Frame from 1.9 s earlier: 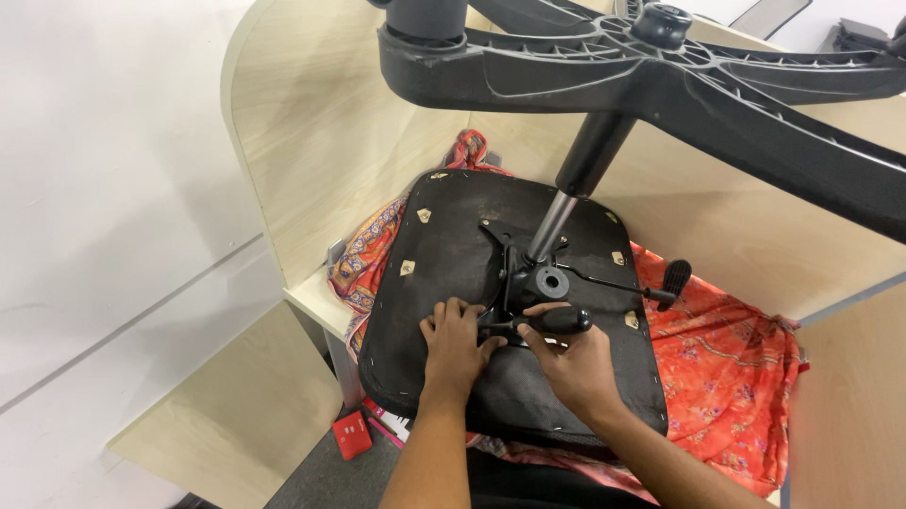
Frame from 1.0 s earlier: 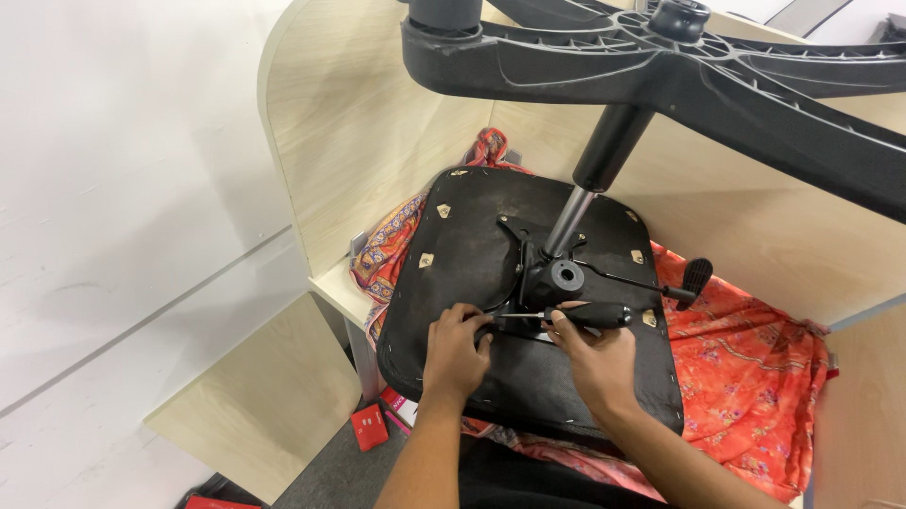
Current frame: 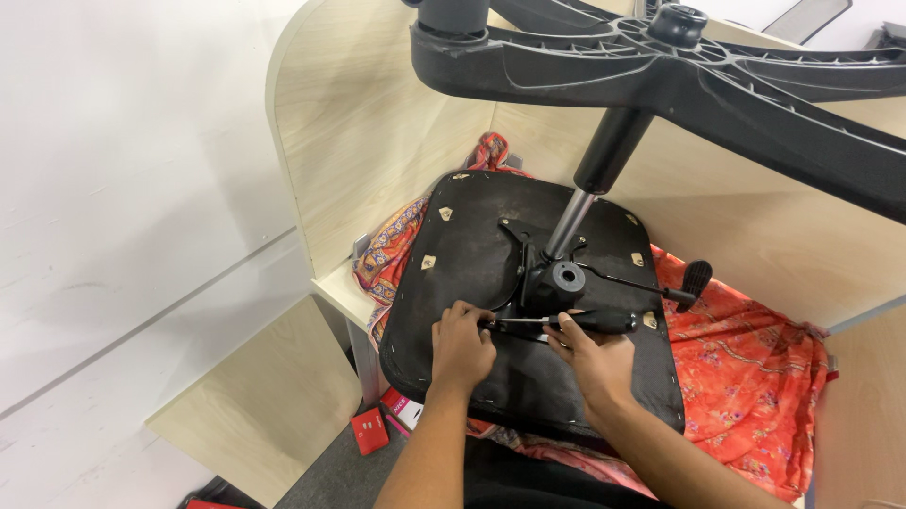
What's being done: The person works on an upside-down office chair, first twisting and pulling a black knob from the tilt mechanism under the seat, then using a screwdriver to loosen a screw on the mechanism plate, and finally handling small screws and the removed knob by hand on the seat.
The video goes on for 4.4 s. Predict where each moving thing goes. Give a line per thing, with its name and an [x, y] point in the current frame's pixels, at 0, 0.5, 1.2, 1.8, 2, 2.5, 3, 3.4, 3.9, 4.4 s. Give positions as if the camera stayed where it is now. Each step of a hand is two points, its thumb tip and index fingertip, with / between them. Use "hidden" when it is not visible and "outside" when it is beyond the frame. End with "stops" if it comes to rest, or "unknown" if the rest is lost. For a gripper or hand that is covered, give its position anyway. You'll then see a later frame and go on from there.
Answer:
black-handled screwdriver: [578, 321] [580, 324] [585, 326] [586, 318] [580, 300] [603, 312] [645, 326] [650, 327] [646, 330] [596, 299]
metal screw: hidden hidden hidden [520, 308] [532, 303] [568, 319] [624, 349] [631, 350] [627, 347] hidden
left hand: [485, 331]/[492, 319] [488, 325]/[490, 319] [491, 326]/[489, 323] [517, 310]/[512, 308] [537, 315]/[526, 306] [559, 334]/[547, 308] [551, 336]/[549, 332] [542, 332]/[543, 331] [541, 330]/[542, 329] [511, 317]/[511, 312]
right hand: [564, 318]/[563, 318] [568, 319]/[564, 324] [572, 322]/[568, 330] [582, 305]/[579, 306] [561, 305]/[556, 300] [580, 325]/[582, 332] [627, 344]/[635, 352] [631, 346]/[641, 356] [631, 342]/[643, 349] [586, 290]/[582, 298]

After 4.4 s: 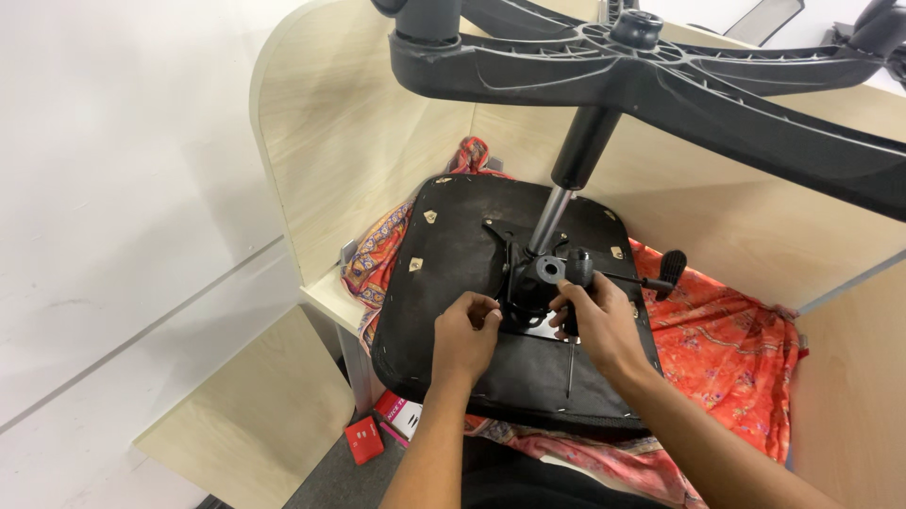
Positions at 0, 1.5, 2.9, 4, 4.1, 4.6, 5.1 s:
black-handled screwdriver: [576, 290] [502, 219] [476, 222] [471, 206] [464, 203] [460, 196] [448, 206]
left hand: [496, 310]/[496, 305] [459, 95]/[447, 90] [447, 190]/[463, 184] [454, 203]/[463, 187] [448, 197]/[456, 183] [457, 193]/[467, 176] [453, 200]/[453, 187]
right hand: [566, 282]/[563, 290] [488, 214]/[497, 219] [460, 230]/[473, 229] [464, 223]/[475, 209] [457, 220]/[470, 204] [452, 217]/[455, 195] [450, 217]/[466, 201]

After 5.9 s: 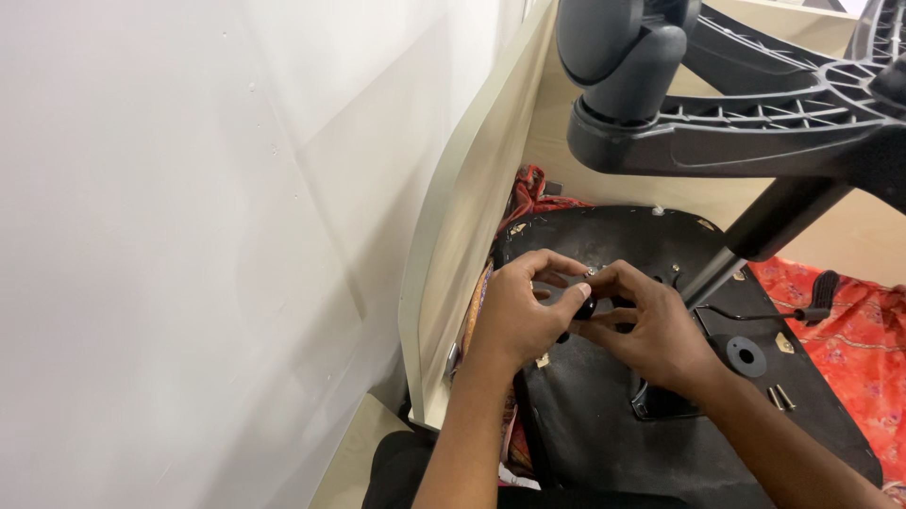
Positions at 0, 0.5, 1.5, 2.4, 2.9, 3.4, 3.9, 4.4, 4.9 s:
black-handled screwdriver: [582, 305] [601, 322] [594, 352] [594, 345] [596, 344] [588, 347] [584, 339] [586, 328] [591, 327]
left hand: [583, 289]/[580, 274] [603, 317]/[581, 280] [598, 368]/[572, 292] [603, 365]/[602, 317] [611, 362]/[597, 306] [608, 360]/[586, 302] [599, 349]/[578, 291] [594, 342]/[596, 292] [604, 338]/[605, 294]
right hand: [574, 325]/[583, 296] [594, 343]/[588, 304] [605, 380]/[614, 334] [602, 372]/[611, 321] [600, 374]/[601, 323] [591, 376]/[587, 324] [593, 366]/[596, 318] [599, 353]/[601, 314] [606, 355]/[611, 309]

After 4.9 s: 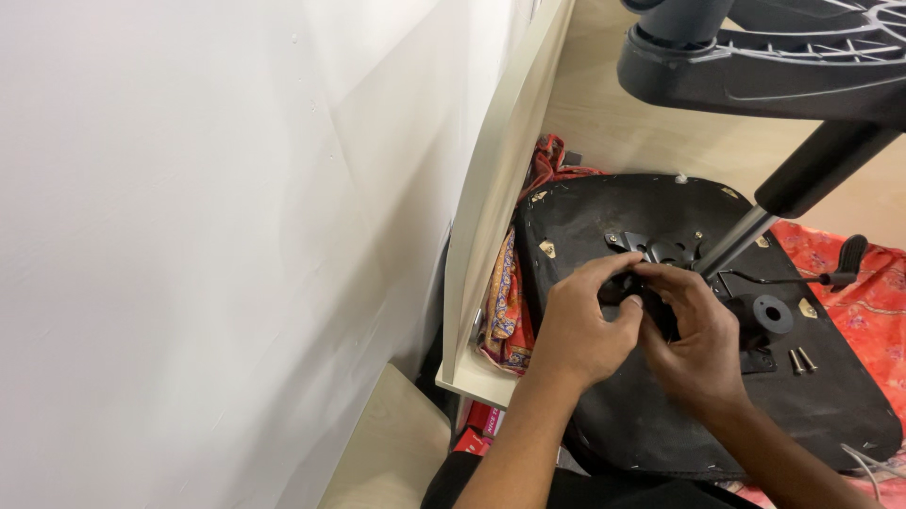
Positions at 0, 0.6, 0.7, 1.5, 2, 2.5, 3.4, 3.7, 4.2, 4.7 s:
black-handled screwdriver: [621, 286] [620, 280] [621, 277] [614, 279] [613, 281] [614, 284] [603, 276] [610, 282] [612, 284] [616, 287]
left hand: [637, 295]/[637, 252] [640, 291]/[631, 251] [637, 287]/[634, 240] [635, 283]/[614, 246] [638, 290]/[614, 258] [639, 291]/[616, 246] [619, 280]/[613, 242] [632, 292]/[616, 260] stops
right hand: [635, 314]/[642, 268] [639, 303]/[634, 268] [633, 295]/[636, 256] [624, 299]/[622, 261] [626, 301]/[632, 263] [626, 302]/[624, 266] [620, 296]/[617, 254] [623, 294]/[622, 261] [630, 298]/[632, 267] [623, 302]/[619, 266]

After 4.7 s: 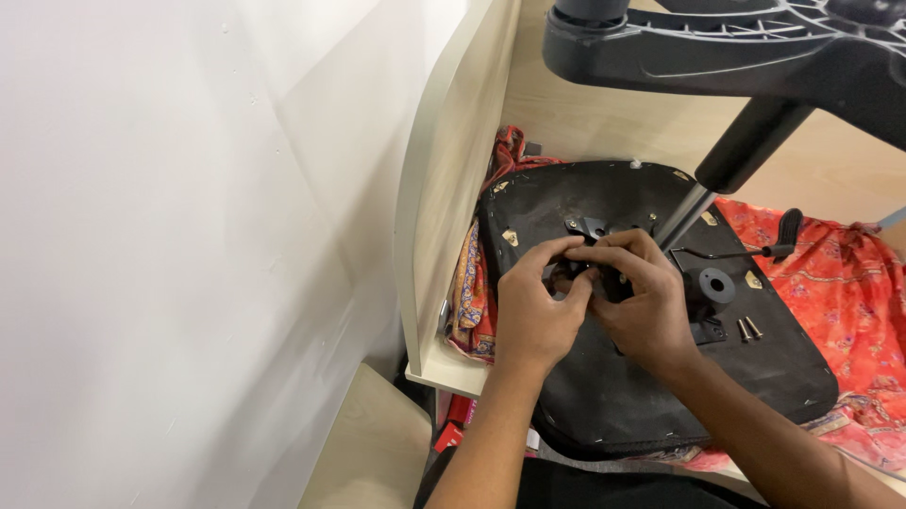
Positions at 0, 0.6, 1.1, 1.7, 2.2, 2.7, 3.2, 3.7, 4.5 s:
left hand: [588, 272]/[578, 239] [584, 271]/[575, 239] [590, 262]/[575, 230] [581, 258]/[570, 220] [589, 255]/[568, 218] [581, 257]/[570, 217] [579, 253]/[568, 216] [572, 260]/[557, 224] [578, 250]/[566, 213]
right hand: [583, 283]/[577, 248] [583, 275]/[579, 240] [575, 273]/[577, 241] [575, 265]/[581, 228] [582, 266]/[580, 231] [577, 269]/[576, 228] [578, 272]/[577, 236] [578, 278]/[571, 237] [583, 270]/[579, 228]

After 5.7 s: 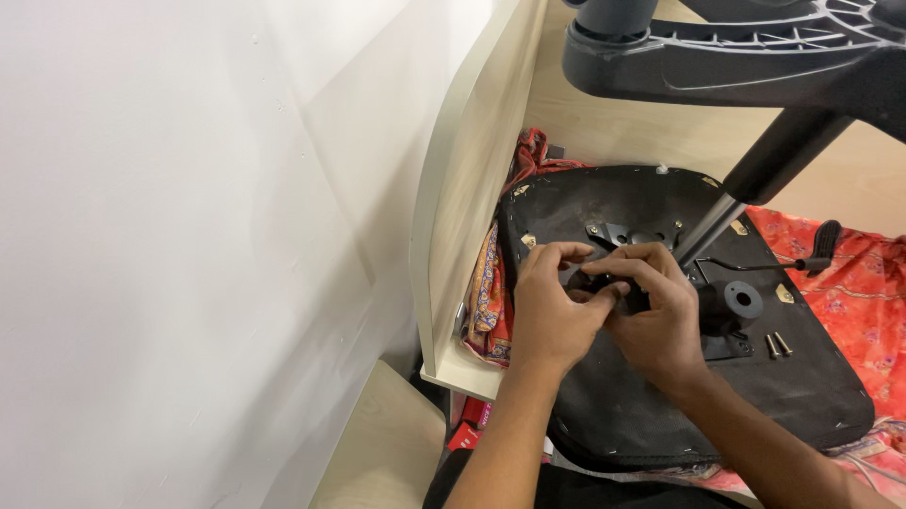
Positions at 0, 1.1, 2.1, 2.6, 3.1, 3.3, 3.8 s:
black-handled screwdriver: [597, 281] [592, 266] stops
left hand: [617, 286]/[587, 252] [612, 280]/[588, 244] [612, 287]/[589, 242] [614, 280]/[597, 240] [616, 283]/[605, 243] [607, 279]/[600, 234] [604, 278]/[594, 234]
right hand: [591, 293]/[591, 260] [599, 282]/[599, 242] [581, 287]/[589, 250] [592, 284]/[605, 237] [600, 289]/[610, 247] [609, 291]/[617, 247] [603, 288]/[606, 245]

